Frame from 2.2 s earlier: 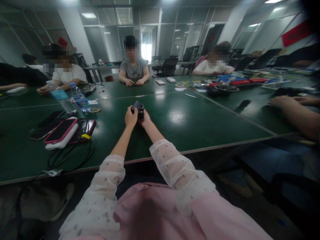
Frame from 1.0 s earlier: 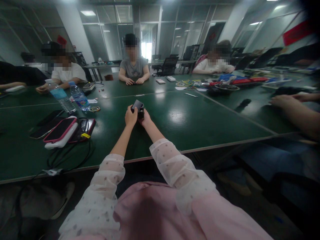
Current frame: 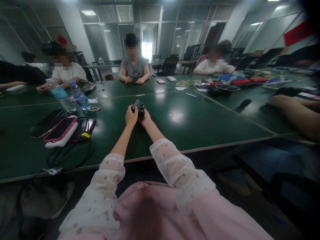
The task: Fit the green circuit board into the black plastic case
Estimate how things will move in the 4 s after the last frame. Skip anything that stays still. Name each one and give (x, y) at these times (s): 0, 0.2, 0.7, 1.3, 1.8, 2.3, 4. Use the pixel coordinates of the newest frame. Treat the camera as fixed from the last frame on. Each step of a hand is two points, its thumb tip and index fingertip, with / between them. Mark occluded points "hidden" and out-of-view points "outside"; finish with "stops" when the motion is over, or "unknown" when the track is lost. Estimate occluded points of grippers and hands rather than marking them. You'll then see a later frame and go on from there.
black plastic case: (137, 107) (137, 107) (137, 106) (137, 105) (134, 102) (130, 109) (129, 110)
green circuit board: (142, 112) (142, 111) (142, 111) (141, 111) (140, 110) (144, 110) (135, 105)
left hand: (136, 107)/(133, 105) (136, 107)/(133, 105) (137, 107)/(134, 105) (135, 106)/(133, 104) (132, 103)/(130, 100) (133, 110)/(129, 108) (125, 104)/(134, 107)
right hand: (144, 108)/(141, 108) (144, 109)/(141, 108) (144, 108)/(141, 108) (143, 108)/(141, 108) (144, 108)/(141, 107) (145, 109)/(142, 108) (134, 107)/(136, 101)

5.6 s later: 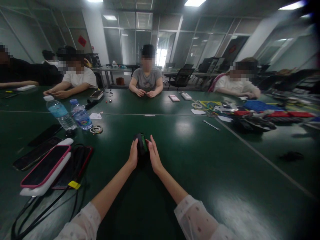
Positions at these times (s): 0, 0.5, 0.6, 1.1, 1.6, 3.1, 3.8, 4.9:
black plastic case: (140, 144) (146, 142) (148, 144) (147, 142) (138, 138) (140, 143) (142, 144) (138, 145)
green circuit board: (144, 143) (149, 143) (150, 143) (154, 144) (151, 143) (156, 142) (150, 143) (139, 141)
left hand: (137, 139)/(141, 139) (149, 146)/(140, 135) (153, 149)/(143, 135) (149, 148)/(143, 134) (140, 142)/(133, 133) (139, 137)/(143, 137) (143, 140)/(142, 136) (136, 138)/(141, 137)
right hand: (150, 143)/(151, 135) (153, 139)/(152, 136) (153, 140)/(152, 136) (154, 140)/(149, 139) (154, 141)/(151, 138) (158, 138)/(154, 136) (151, 140)/(156, 132) (158, 139)/(153, 137)

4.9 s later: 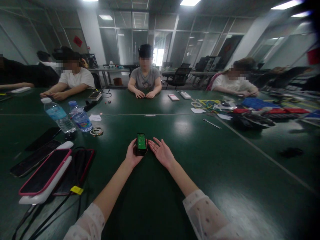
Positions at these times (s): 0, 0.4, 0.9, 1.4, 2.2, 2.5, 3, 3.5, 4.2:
black plastic case: (140, 146) (142, 146) (142, 146) (143, 146) (150, 144) (151, 144) (135, 136) stops
green circuit board: (142, 142) (144, 143) (145, 144) (145, 144) (155, 146) (158, 146) (154, 142) (155, 142) (152, 139)
left hand: (138, 139)/(143, 138) (141, 140)/(145, 140) (141, 140)/(145, 140) (141, 141)/(146, 140) (156, 154)/(147, 138) (153, 151)/(146, 138) (134, 134)/(137, 133) (134, 132)/(137, 132) (136, 133)/(139, 133)
right hand: (161, 139)/(155, 137) (159, 140)/(154, 137) (158, 140)/(154, 137) (158, 141)/(155, 138) (154, 141)/(153, 138) (155, 140)/(152, 141) (158, 137)/(150, 139) (158, 138)/(150, 139) (155, 136)/(154, 133)

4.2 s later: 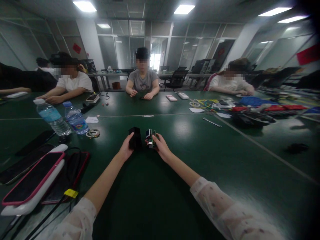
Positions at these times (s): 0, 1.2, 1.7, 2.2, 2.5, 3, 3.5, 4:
black plastic case: (135, 138) (133, 138) (134, 139) (144, 137) (147, 138) (145, 137) (146, 135) (149, 138)
green circuit board: (150, 139) (134, 135) (137, 136) hidden hidden hidden (151, 141) hidden
left hand: (134, 133)/(137, 133) (130, 133)/(136, 131) (132, 135)/(138, 133) (144, 140)/(140, 131) (150, 147)/(146, 134) (149, 145)/(144, 132) (148, 143)/(143, 129) (152, 149)/(148, 132)

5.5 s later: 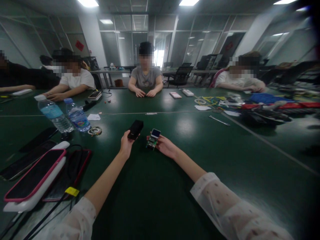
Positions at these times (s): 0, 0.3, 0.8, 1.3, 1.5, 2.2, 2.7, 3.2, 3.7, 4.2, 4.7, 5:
black plastic case: (135, 130) (134, 130) (136, 132) (135, 136) (135, 136) (135, 136) (134, 138) (132, 137) (133, 138) (139, 136) (144, 136) (145, 134)
green circuit board: (154, 139) (153, 139) (153, 137) (153, 138) (154, 137) (151, 133) (140, 133) (136, 132) (135, 134) (144, 136) hidden hidden
left hand: (130, 130)/(132, 129) (131, 133)/(133, 129) (131, 132)/(136, 130) (133, 130)/(137, 131) (132, 129)/(137, 131) (133, 130)/(139, 131) (133, 129)/(140, 129) (129, 129)/(136, 129) (131, 129)/(138, 130) (138, 133)/(142, 132) (141, 134)/(142, 130) (143, 137)/(140, 129)
right hand: (155, 138)/(152, 133) (155, 138)/(152, 133) (155, 138)/(153, 133) (156, 138)/(152, 134) (157, 136)/(153, 134) (153, 133)/(150, 129) (139, 128)/(144, 124) (142, 127)/(142, 125) (157, 133)/(154, 131) (158, 132)/(153, 131) (151, 136)/(149, 132) (148, 139)/(148, 131)

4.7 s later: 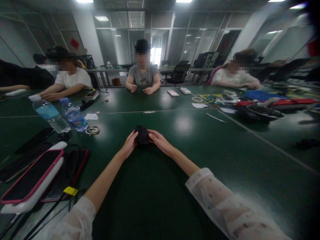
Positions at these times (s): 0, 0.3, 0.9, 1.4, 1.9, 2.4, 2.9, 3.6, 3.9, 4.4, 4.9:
black plastic case: (142, 135) (143, 133) (146, 132) (144, 136) (144, 136) (159, 127) (156, 130) (158, 128) (149, 131) (144, 135) (144, 134)
right hand: (149, 135)/(147, 130) (146, 137)/(146, 129) (148, 138)/(149, 129) (148, 139)/(145, 131) (144, 143)/(146, 129) (160, 130)/(164, 123) (157, 135)/(160, 124) (158, 132)/(162, 125) (150, 137)/(154, 127) (146, 143)/(147, 132) (146, 142)/(148, 134)

